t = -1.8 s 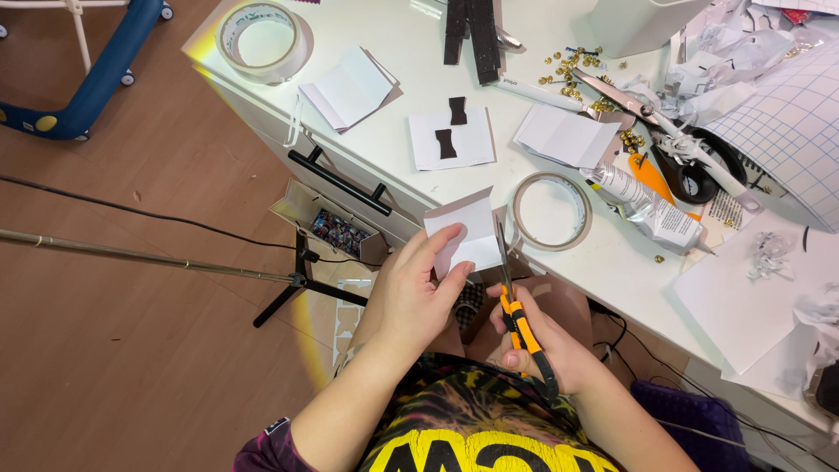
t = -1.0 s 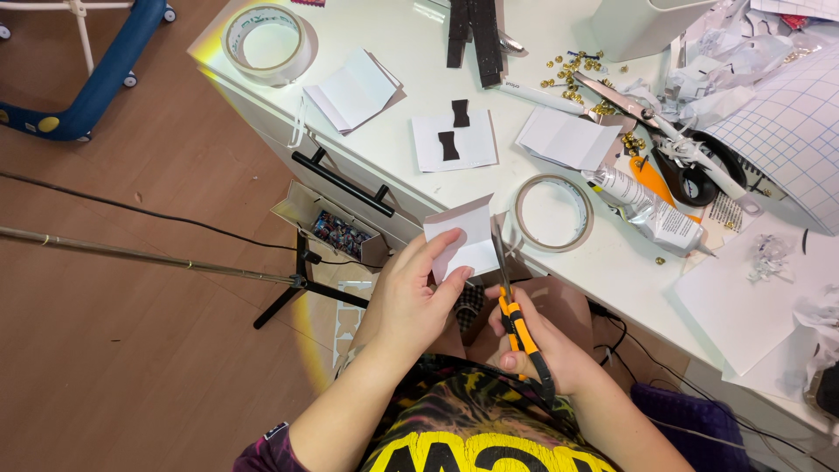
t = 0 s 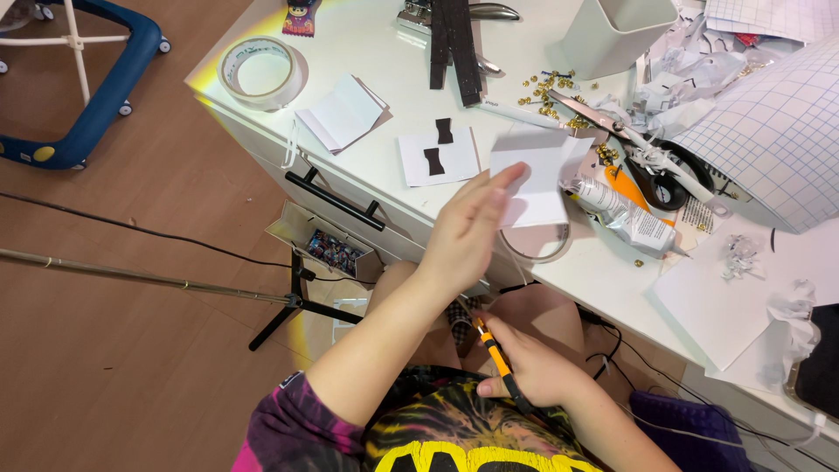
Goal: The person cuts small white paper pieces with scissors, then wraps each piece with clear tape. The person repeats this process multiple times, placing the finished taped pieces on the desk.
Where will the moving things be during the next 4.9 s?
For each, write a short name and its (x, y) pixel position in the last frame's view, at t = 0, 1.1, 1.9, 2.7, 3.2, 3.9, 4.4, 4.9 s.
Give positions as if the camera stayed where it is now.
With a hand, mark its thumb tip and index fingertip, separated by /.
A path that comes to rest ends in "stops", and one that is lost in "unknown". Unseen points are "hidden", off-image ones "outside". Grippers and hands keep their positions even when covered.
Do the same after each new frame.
orange and black scissors: (488, 338) (497, 334) (498, 332) (500, 331) (502, 330) (506, 333) (516, 330) (517, 332)
folded paper with dark blue print and white back: (530, 181) (450, 260) (448, 267) (450, 268) (450, 269) (459, 270) (475, 283) (478, 288)
left hand: (500, 188)/(523, 167) (463, 272)/(460, 271) (461, 279)/(458, 273) (463, 282)/(467, 288) (466, 283)/(464, 292) (473, 280)/(475, 287) (485, 295)/(483, 298) (489, 302)/(488, 297)
right hand: (476, 394)/(476, 310) (487, 410)/(473, 298) (470, 386)/(475, 307) (478, 373)/(482, 312) (486, 369)/(481, 316) (486, 390)/(484, 322) (490, 365)/(492, 318) (501, 360)/(495, 310)

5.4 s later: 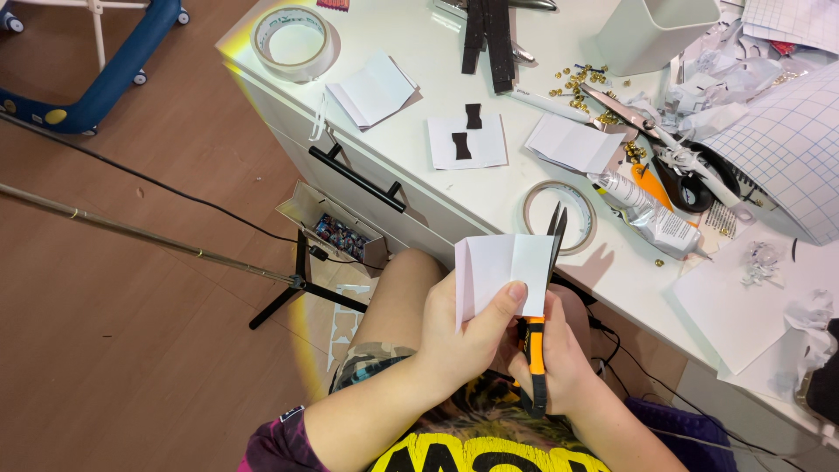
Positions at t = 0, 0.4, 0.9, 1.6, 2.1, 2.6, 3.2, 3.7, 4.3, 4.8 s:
orange and black scissors: (535, 323) (543, 312) (564, 333) (574, 323) (545, 322) (553, 306) (561, 297) (563, 296) (612, 267) (672, 221)
folded paper with dark blue print and white back: (502, 274) (518, 203) (570, 122) (554, 132) stops
left hand: (514, 286)/(508, 294) (516, 226)/(514, 211) (579, 140)/(558, 131) (512, 316)/(504, 307) (514, 287)/(504, 287) (286, 107)/(283, 102) (314, 118)/(296, 96) (316, 133)/(326, 119) (305, 134)/(314, 125) (396, 177)/(397, 169)
right hand: (514, 347)/(521, 290) (526, 357)/(524, 299) (543, 370)/(547, 309) (560, 351)/(577, 299) (547, 357)/(541, 297) (526, 352)/(552, 283) (530, 343)/(561, 275) (532, 342)/(565, 273) (619, 337)/(627, 260) (660, 275)/(677, 236)

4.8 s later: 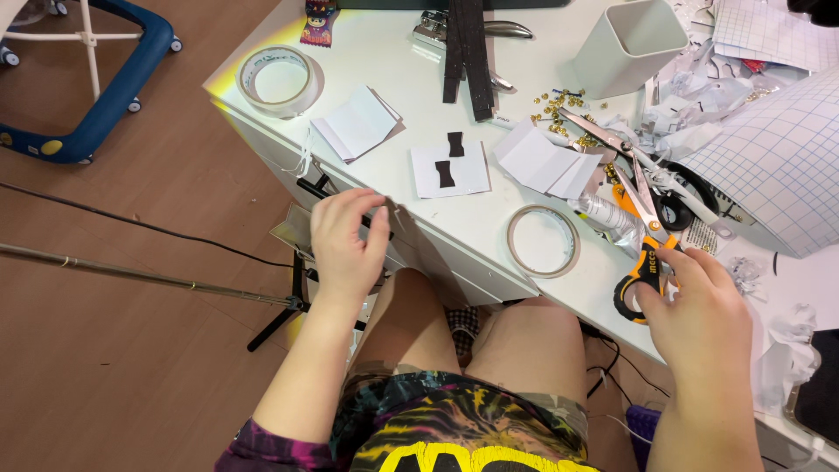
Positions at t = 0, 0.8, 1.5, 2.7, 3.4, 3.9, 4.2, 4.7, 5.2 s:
folded paper with dark blue print and white back: (532, 156) (547, 149) (569, 280) (538, 326) (508, 311) (474, 302) (473, 296) (452, 292) hidden
folded paper with pink and blue print and white back: (573, 173) (573, 173) (573, 173) (573, 173) (573, 173) (547, 167) (528, 200) (498, 303) (489, 291)
left hand: (381, 208)/(382, 200) (531, 177)/(533, 185) (527, 271)/(523, 239) (528, 320)/(520, 277) (472, 277)/(483, 271) (443, 267)/(447, 275) (435, 265)/(446, 274) (429, 260)/(439, 277) (452, 321)/(464, 299)
right hand: (646, 292)/(661, 253) (625, 284)/(655, 249) (575, 287)/(597, 262) (515, 324)/(616, 265) (529, 314)/(536, 266) (539, 200)/(554, 189) (531, 263)/(529, 227) (513, 360)/(508, 351) (501, 355)/(488, 307)

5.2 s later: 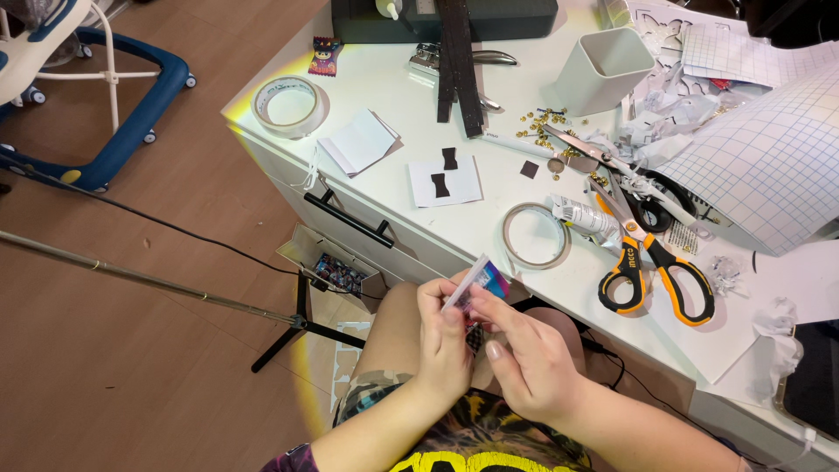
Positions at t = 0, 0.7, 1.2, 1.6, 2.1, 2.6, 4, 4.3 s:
folded paper with pink and blue print and white back: (480, 282) (514, 315) (523, 152) (532, 164) (528, 171) stops
thin white tape roll: (535, 236) (535, 236) (535, 236) (535, 236) (539, 228) (522, 252) (645, 320) (637, 317)
folded paper with navy and red print and white back: (358, 143) (358, 143) (358, 143) (358, 143) (358, 143) (358, 143) (364, 134) (373, 124)
left hand: (448, 312)/(459, 296) (485, 285)/(491, 291) (495, 134)/(492, 131) (512, 143)/(504, 129) (437, 219)/(440, 207) (482, 302)/(479, 271) (391, 146)/(375, 146) (366, 132)/(369, 139)
right hand: (493, 342)/(480, 299) (530, 282)/(522, 291) (573, 275)/(580, 266) (589, 258)/(597, 245) (489, 231)/(516, 235) (549, 263)/(546, 268) (555, 306)/(592, 294) (551, 305)/(585, 294)

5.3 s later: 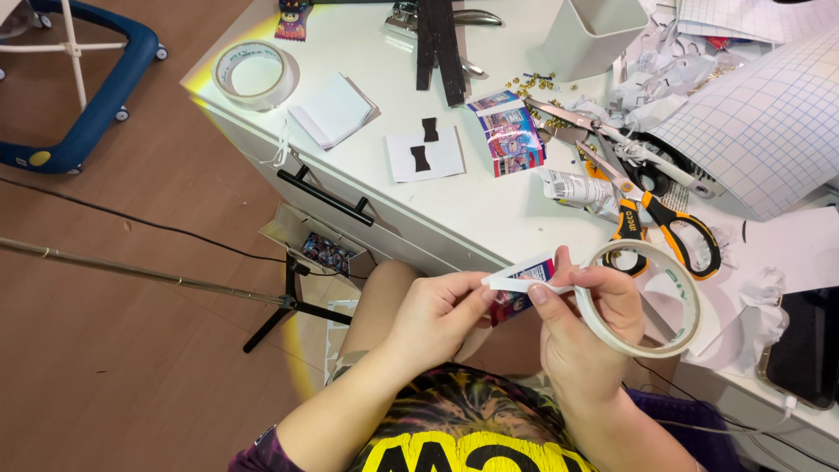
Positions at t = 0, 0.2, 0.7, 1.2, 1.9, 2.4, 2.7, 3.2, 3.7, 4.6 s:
thin white tape roll: (638, 299) (635, 293) (646, 298) (614, 282) (655, 340) (654, 336) (654, 337) (647, 342) (656, 345) (643, 350)
folded paper with navy and red print and white back: (518, 288) (521, 303) (521, 310) (509, 326) (515, 311) (515, 314) (513, 314) (505, 322) (503, 324) (498, 329)
left hand: (494, 290)/(508, 286) (499, 308)/(514, 302) (497, 317)/(512, 314) (496, 322)/(511, 323) (491, 310)/(502, 294) (495, 316)/(507, 299) (490, 317)/(505, 295) (483, 322)/(491, 313) (484, 320)/(489, 313) (486, 332)/(492, 314)
right hand: (536, 289)/(576, 281) (539, 290)/(577, 278) (545, 302)/(587, 289) (544, 304)/(581, 280) (541, 311)/(594, 309) (535, 315)/(594, 311) (537, 319)/(594, 311) (531, 317)/(585, 317) (539, 317)/(597, 315) (524, 328)/(581, 326)

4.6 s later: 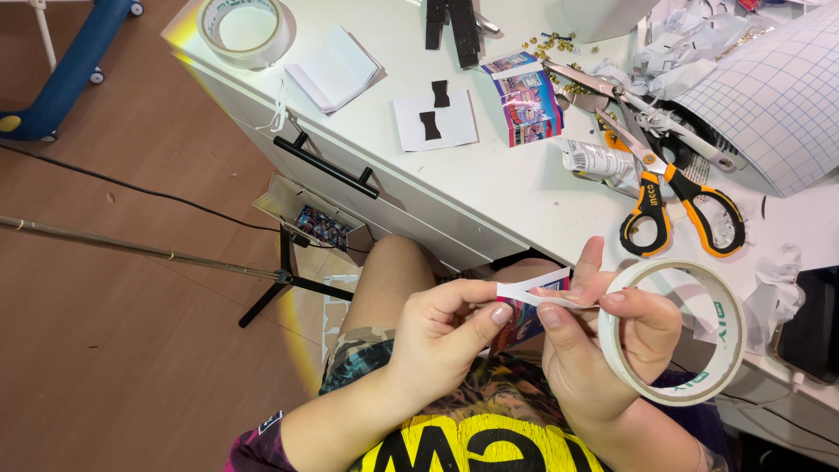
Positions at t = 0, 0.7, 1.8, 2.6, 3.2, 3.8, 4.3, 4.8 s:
thin white tape roll: (673, 333) (672, 332) (656, 325) (632, 264) (627, 251) (620, 245) (607, 262) (630, 269)
folded paper with navy and red print and white back: (526, 312) (524, 312) (512, 302) (495, 282) (492, 281) (497, 283) (500, 299) (502, 302)
left hand: (504, 313)/(511, 294) (492, 305)/(506, 294) (479, 295)/(484, 297) (456, 264)/(463, 277) (453, 259)/(459, 269) (455, 259)/(462, 269) (489, 294)/(486, 255) (472, 296)/(471, 290)
right hand: (548, 310)/(615, 309) (548, 307)/(612, 306) (545, 305)/(582, 304) (529, 257)/(555, 239) (535, 249)/(551, 232) (535, 249)/(550, 234) (508, 275)/(524, 266) (533, 284)/(552, 271)

